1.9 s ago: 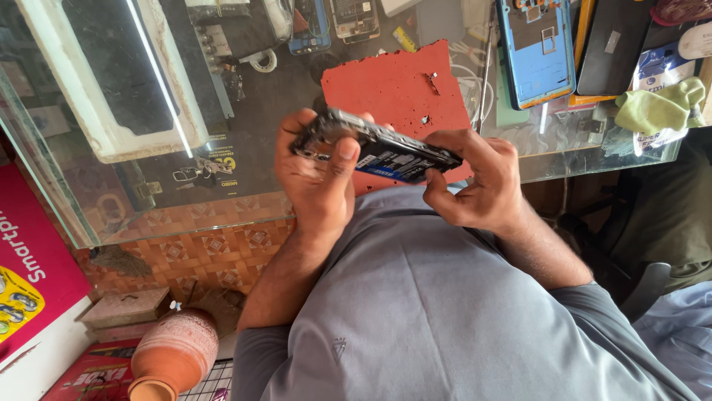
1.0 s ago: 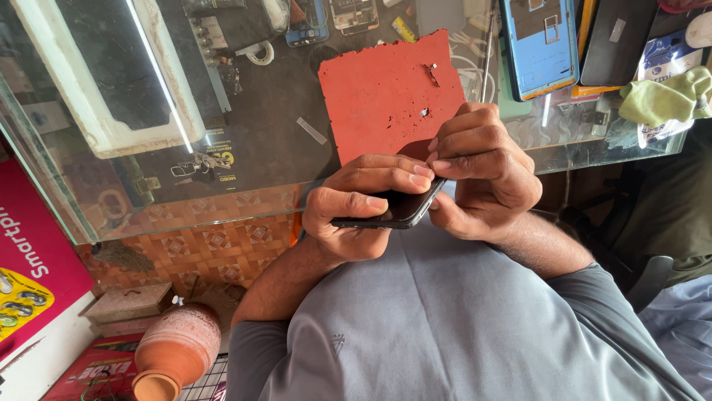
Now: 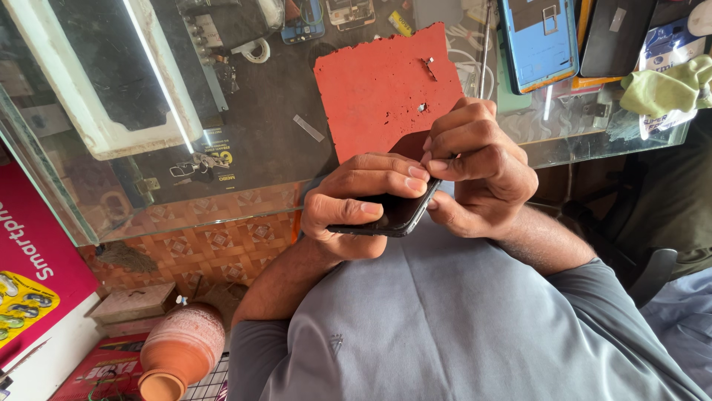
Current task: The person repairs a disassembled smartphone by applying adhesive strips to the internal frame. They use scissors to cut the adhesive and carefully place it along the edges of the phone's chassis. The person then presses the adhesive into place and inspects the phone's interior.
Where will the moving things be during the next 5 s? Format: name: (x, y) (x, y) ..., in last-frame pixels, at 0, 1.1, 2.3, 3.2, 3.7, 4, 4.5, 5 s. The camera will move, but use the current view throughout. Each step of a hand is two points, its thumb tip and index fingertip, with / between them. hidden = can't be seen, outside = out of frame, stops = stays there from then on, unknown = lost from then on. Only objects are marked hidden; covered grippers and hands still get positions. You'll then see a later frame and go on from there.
disassembled black smartphone: (402, 204) (397, 206) (402, 207) (369, 136) (375, 127) (376, 130) (374, 129) (363, 123)
left hand: (396, 213)/(376, 208) (408, 207)/(360, 203) (424, 207)/(373, 202) (342, 128)/(310, 81) (366, 147)/(323, 95) (374, 152)/(334, 109) (377, 151)/(325, 107) (312, 120)/(311, 46)
right hand: (419, 196)/(439, 170) (416, 195)/(433, 173) (422, 197)/(439, 167) (422, 202)/(397, 146) (427, 176)/(415, 156) (426, 173)/(414, 156) (426, 175)/(415, 157) (399, 189)/(401, 157)

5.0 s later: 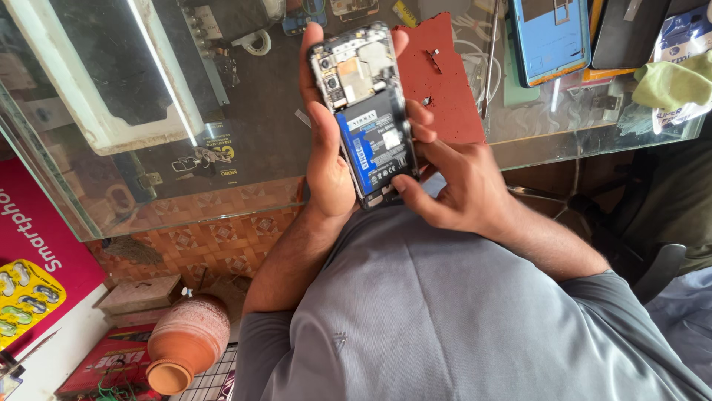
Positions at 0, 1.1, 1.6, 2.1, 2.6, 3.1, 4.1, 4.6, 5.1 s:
disassembled black smartphone: (365, 115) (385, 123) (377, 142) (386, 171) (392, 171) (401, 192) (403, 195) (402, 195) (407, 201)
left hand: (312, 111)/(312, 36) (350, 116)/(362, 54) (385, 129)/(354, 74) (400, 182)/(373, 149) (396, 163)/(394, 145) (402, 184)/(401, 166) (404, 187)/(400, 169) (406, 190)/(401, 170) (411, 192)/(406, 174)
right hand: (402, 182)/(405, 150) (395, 182)/(404, 187) (454, 144)/(460, 119) (419, 172)/(439, 148) (408, 156)/(418, 135) (406, 186)/(425, 162) (409, 186)/(424, 162) (407, 185)/(424, 162) (414, 192)/(431, 165)

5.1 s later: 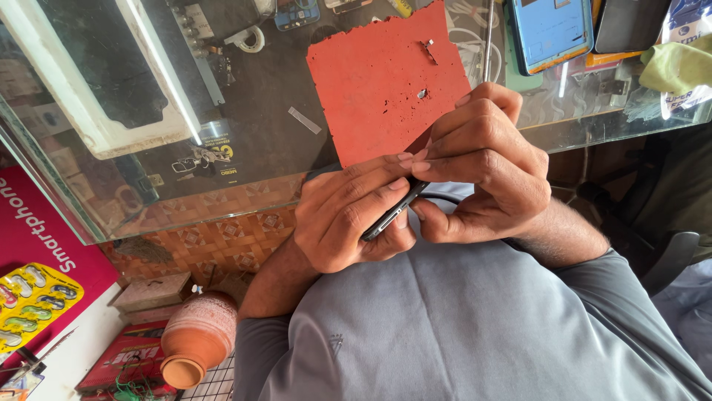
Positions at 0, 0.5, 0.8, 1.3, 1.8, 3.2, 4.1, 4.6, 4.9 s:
disassembled black smartphone: (400, 204) (404, 210) (401, 211) (401, 210) (401, 209) (364, 148) (380, 157) (366, 142) (369, 141)
left hand: (405, 195)/(398, 177) (407, 202)/(398, 185) (394, 196)/(395, 185) (404, 202)/(395, 183) (409, 202)/(399, 184) (314, 94)/(373, 71) (340, 108)/(394, 81) (323, 80)/(366, 76) (329, 81)/(369, 81)
right hand: (408, 194)/(425, 166) (404, 201)/(426, 173) (403, 203)/(423, 174) (407, 196)/(423, 174) (416, 195)/(429, 168) (385, 202)/(392, 181) (388, 210)/(413, 211) (383, 209)/(387, 198) (382, 206)/(389, 195)

